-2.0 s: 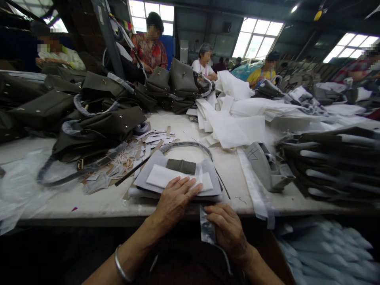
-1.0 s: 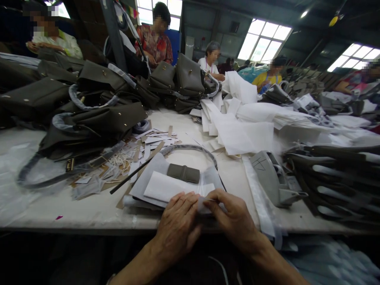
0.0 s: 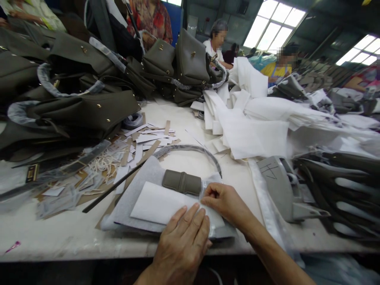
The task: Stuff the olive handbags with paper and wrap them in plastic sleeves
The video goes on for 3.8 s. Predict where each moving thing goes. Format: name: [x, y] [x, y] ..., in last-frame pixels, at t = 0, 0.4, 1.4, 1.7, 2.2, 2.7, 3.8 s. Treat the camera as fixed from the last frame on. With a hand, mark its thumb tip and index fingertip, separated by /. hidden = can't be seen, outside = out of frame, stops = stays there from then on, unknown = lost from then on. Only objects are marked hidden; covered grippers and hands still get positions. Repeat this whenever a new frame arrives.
strip of clear tape: [202, 206] [210, 217] [210, 217] [210, 217] hidden hidden hidden
strip of clear tape: hidden hidden [323, 214] [309, 225] [203, 202] [202, 200] [206, 190]
right hand: [204, 199]/[207, 202] [237, 191]/[236, 183] [339, 221]/[337, 230] [313, 227]/[315, 238] [209, 209]/[209, 205] [196, 195]/[199, 191] [204, 179]/[198, 175]

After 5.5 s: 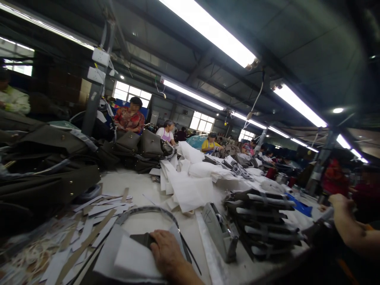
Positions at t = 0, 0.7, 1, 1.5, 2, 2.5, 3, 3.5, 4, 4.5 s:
olive handbag wrapped in white padding: [138, 253] [138, 253] [138, 253] [138, 253] [138, 253] [138, 253] [144, 266] [149, 267] [149, 263] [148, 263]
right hand: [153, 247]/[149, 237] [153, 248]/[148, 237] [141, 251]/[141, 234] outside/[111, 269] outside/[115, 274] outside/[114, 277] outside/[116, 273] outside/[119, 279] outside/[119, 277] outside/[117, 278]

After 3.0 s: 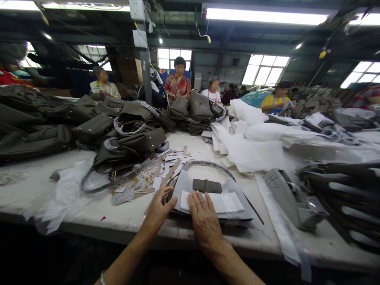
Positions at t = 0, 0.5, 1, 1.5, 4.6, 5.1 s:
strip of clear tape: hidden hidden hidden hidden [271, 211] [181, 183]
left hand: [177, 199]/[175, 191] [185, 209]/[180, 186] [186, 212]/[181, 190] [185, 216]/[196, 205] [178, 211]/[191, 201] [183, 213]/[190, 204]
right hand: [195, 210]/[189, 196] [190, 223]/[192, 201] [198, 212]/[192, 200] [195, 212]/[190, 199] [273, 194]/[271, 196] [184, 174]/[187, 176]

